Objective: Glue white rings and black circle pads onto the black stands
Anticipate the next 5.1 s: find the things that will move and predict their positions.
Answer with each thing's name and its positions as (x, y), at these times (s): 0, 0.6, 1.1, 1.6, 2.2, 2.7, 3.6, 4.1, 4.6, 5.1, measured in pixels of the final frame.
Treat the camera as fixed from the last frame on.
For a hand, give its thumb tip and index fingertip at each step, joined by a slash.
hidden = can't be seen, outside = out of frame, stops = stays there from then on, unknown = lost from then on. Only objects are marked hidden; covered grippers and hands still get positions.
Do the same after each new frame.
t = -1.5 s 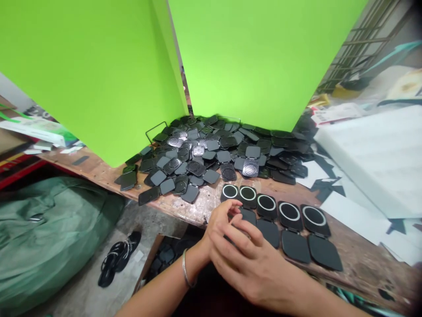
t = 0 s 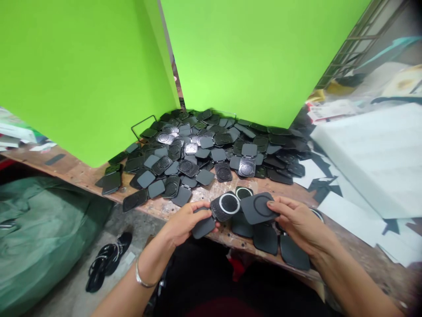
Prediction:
black hinged stand: (216, 216) (235, 233) (235, 235) (236, 235) (235, 233) (234, 233) (246, 248) (198, 212) (209, 207) (206, 211)
black pad with circle: (258, 208) (252, 224) (252, 224) (252, 225) (249, 222) (248, 222) (257, 235) (206, 200) (218, 199) (215, 201)
black pad with circle: hidden hidden hidden hidden hidden hidden (356, 218) (351, 211) (354, 216) (254, 222)
left hand: (217, 213)/(216, 210) (239, 230)/(239, 226) (239, 230)/(240, 226) (241, 229)/(241, 226) (241, 225)/(241, 223) (239, 225)/(242, 221) (251, 236)/(248, 243) (203, 205)/(199, 197) (224, 205)/(223, 198) (249, 216)/(248, 216)
right hand: (265, 202)/(268, 210) (258, 216)/(261, 223) (257, 217)/(258, 223) (257, 217)/(258, 224) (261, 218)/(266, 229) (257, 216)/(268, 224) (265, 212)/(266, 234) (352, 223)/(355, 214) (368, 220)/(369, 211) (282, 243)/(266, 237)

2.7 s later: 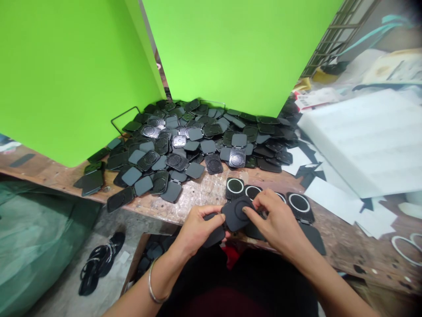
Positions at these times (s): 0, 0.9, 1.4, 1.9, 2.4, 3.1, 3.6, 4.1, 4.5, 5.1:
black hinged stand: (225, 225) (236, 238) (189, 207) (200, 201) (197, 205) stops
black pad with circle: (238, 213) (248, 225) (197, 194) (209, 192) (206, 194) stops
black pad with circle: hidden (339, 200) (333, 194) (335, 199) (243, 213) (230, 214) (235, 217) (245, 225) (248, 227) (243, 233)
left hand: (229, 216)/(233, 213) (241, 227)/(238, 233) (193, 200)/(188, 191) (214, 198)/(213, 190) (238, 207)/(238, 207) (237, 215)/(241, 209) (241, 216)/(248, 204) (242, 211)/(249, 207) (242, 206)/(243, 217) (241, 203)/(235, 215)
right hand: (247, 206)/(258, 213) (254, 202)/(256, 223) (334, 205)/(336, 197) (347, 201)/(348, 193) (271, 230)/(256, 227) (239, 207)/(234, 203) (246, 207)/(246, 208) (251, 209)/(244, 203) (250, 208)/(246, 209) (254, 225)/(239, 220)

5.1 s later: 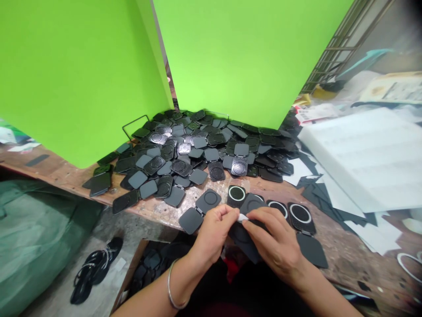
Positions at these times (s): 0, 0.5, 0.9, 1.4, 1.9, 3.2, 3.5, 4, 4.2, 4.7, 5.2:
black hinged stand: (237, 202) (237, 202) (237, 202) (238, 208) (233, 212) (240, 242) (240, 242) (240, 241) (239, 240) (239, 240) (247, 248)
black pad with circle: (244, 236) (254, 211) (360, 238) (319, 202) (277, 206) (255, 229) (254, 229) (253, 229) (252, 228) (252, 229) (258, 237)
white backing paper: (242, 217) (248, 227) (323, 220) (339, 221) (355, 223) stops
left hand: (242, 209)/(237, 220) (245, 202)/(243, 211) (266, 222)/(267, 218) (237, 219)/(228, 187) (234, 208)/(236, 200) (242, 241)/(255, 223) (242, 242)/(255, 225) (248, 231)/(253, 224) (247, 230)/(252, 224) (249, 231)/(256, 222) (258, 238)/(261, 228)

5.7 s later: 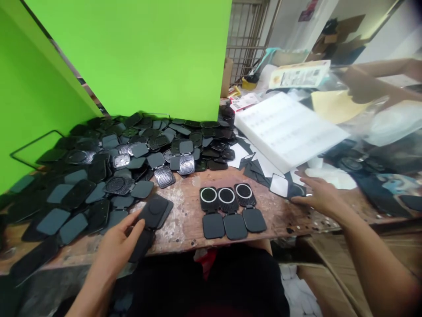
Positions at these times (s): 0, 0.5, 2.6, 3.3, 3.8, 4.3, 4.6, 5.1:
black hinged stand: (211, 212) (211, 212) (211, 212) (214, 207) (205, 206) (194, 226) (199, 241) (199, 243)
black pad with circle: (292, 189) (279, 195) (217, 222) outside (336, 289) (256, 249) (211, 227) (210, 228)
white backing paper: (280, 185) (260, 187) (209, 239) outside hidden hidden hidden hidden
left hand: (144, 219)/(144, 209) (171, 219)/(170, 209) (208, 216)/(209, 215) (218, 221)/(206, 209) (208, 213)/(192, 191) (192, 223)/(194, 215) (193, 237)/(192, 231) (196, 241)/(199, 223)
right hand: (293, 196)/(297, 183) (291, 190)/(291, 184) (262, 205)/(266, 172) outside unknown

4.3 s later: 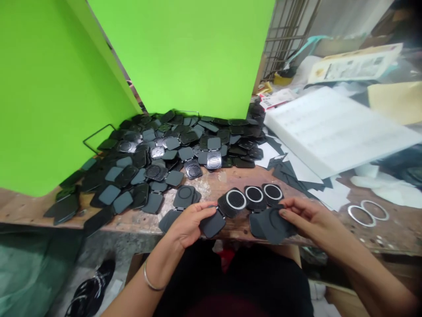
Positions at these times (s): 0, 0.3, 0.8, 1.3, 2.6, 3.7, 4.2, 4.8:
black hinged stand: (222, 214) (222, 228) (220, 230) (222, 231) (224, 231) stops
black pad with circle: (283, 244) (242, 217) stops
left hand: (221, 211)/(221, 205) (222, 223)/(219, 218) (225, 227)/(226, 213) (227, 229)/(228, 214) stops

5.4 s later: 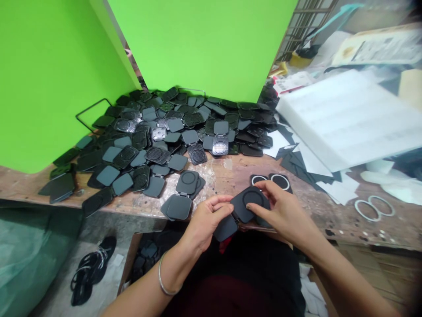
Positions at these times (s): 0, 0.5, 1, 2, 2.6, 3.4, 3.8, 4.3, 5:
black hinged stand: (235, 217) (229, 212) (230, 212) (243, 230) (183, 195) (178, 193) stops
black pad with circle: (249, 204) (239, 198) (241, 198) (254, 215) (191, 181) (186, 181) stops
black pad with circle: hidden hidden hidden hidden hidden (293, 165) (292, 167) (317, 147) (289, 159)
left hand: (239, 207)/(235, 199) (229, 201)/(226, 195) (232, 202)/(227, 196) (247, 214)/(246, 227) (180, 182)/(177, 175) (230, 205)/(238, 206) stops
right hand: (250, 202)/(251, 190) (253, 192)/(259, 177) (254, 188)/(256, 193) (254, 189)/(259, 209) (296, 186)/(293, 190) (298, 158)/(302, 161) (298, 163)/(300, 162) (328, 148)/(320, 145) (298, 146)/(292, 148)

